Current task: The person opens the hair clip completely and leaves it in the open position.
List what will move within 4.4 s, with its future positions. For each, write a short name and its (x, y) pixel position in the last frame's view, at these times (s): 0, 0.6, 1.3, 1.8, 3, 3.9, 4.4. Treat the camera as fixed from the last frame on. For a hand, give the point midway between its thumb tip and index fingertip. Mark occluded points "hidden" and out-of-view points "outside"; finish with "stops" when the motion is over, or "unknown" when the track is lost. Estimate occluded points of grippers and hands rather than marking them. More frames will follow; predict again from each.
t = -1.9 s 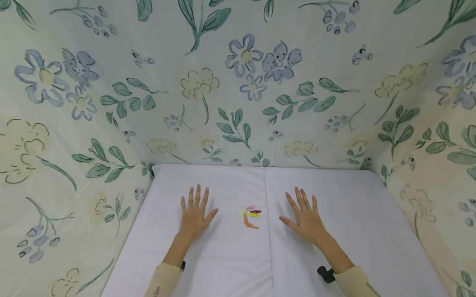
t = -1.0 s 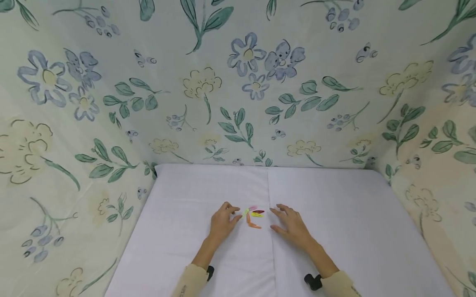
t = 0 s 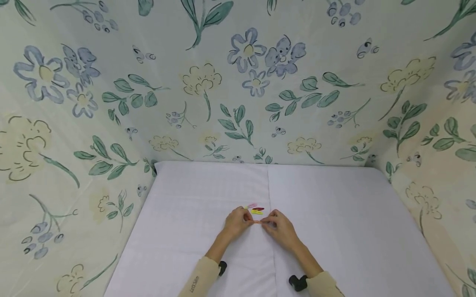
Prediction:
orange hair clip: (257, 222) (257, 221) (255, 212) (253, 206) (250, 202) (250, 195) (250, 189)
left hand: (256, 224) (256, 223) (255, 214) (253, 206) (250, 201) (249, 195) (248, 190)
right hand: (266, 226) (266, 224) (264, 216) (261, 208) (259, 204) (258, 198) (257, 191)

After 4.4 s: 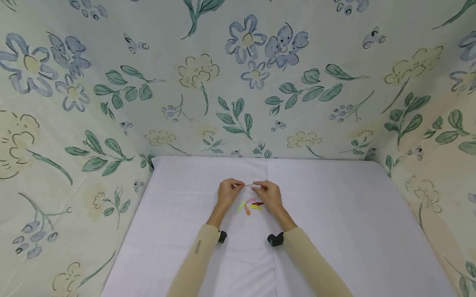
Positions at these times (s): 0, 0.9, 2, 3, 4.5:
left hand: (247, 185) (248, 185) (247, 194) (252, 204) (250, 197)
right hand: (257, 186) (257, 186) (262, 193) (259, 204) (259, 198)

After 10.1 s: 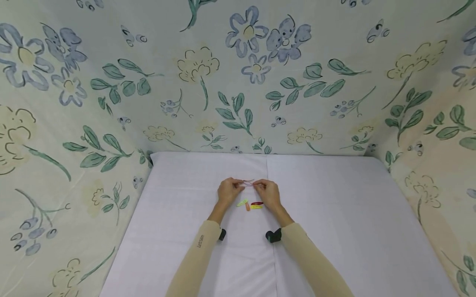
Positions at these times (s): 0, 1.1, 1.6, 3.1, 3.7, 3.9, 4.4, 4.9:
light green hair clip: (242, 202) (242, 202) (242, 202) (248, 205) (248, 199) stops
left hand: (247, 185) (244, 187) (245, 195) (249, 207) (248, 200) stops
right hand: (257, 185) (258, 186) (261, 194) (255, 205) (255, 199) stops

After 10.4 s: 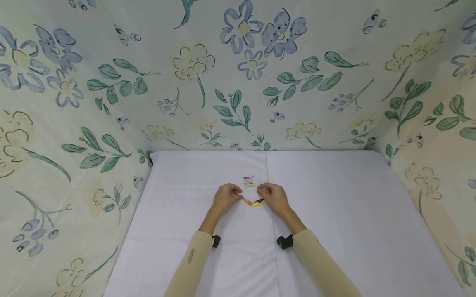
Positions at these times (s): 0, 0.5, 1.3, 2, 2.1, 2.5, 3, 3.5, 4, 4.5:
left hand: (245, 195) (247, 203) (250, 204) (252, 199) stops
right hand: (261, 190) (262, 201) (258, 204) (257, 198) stops

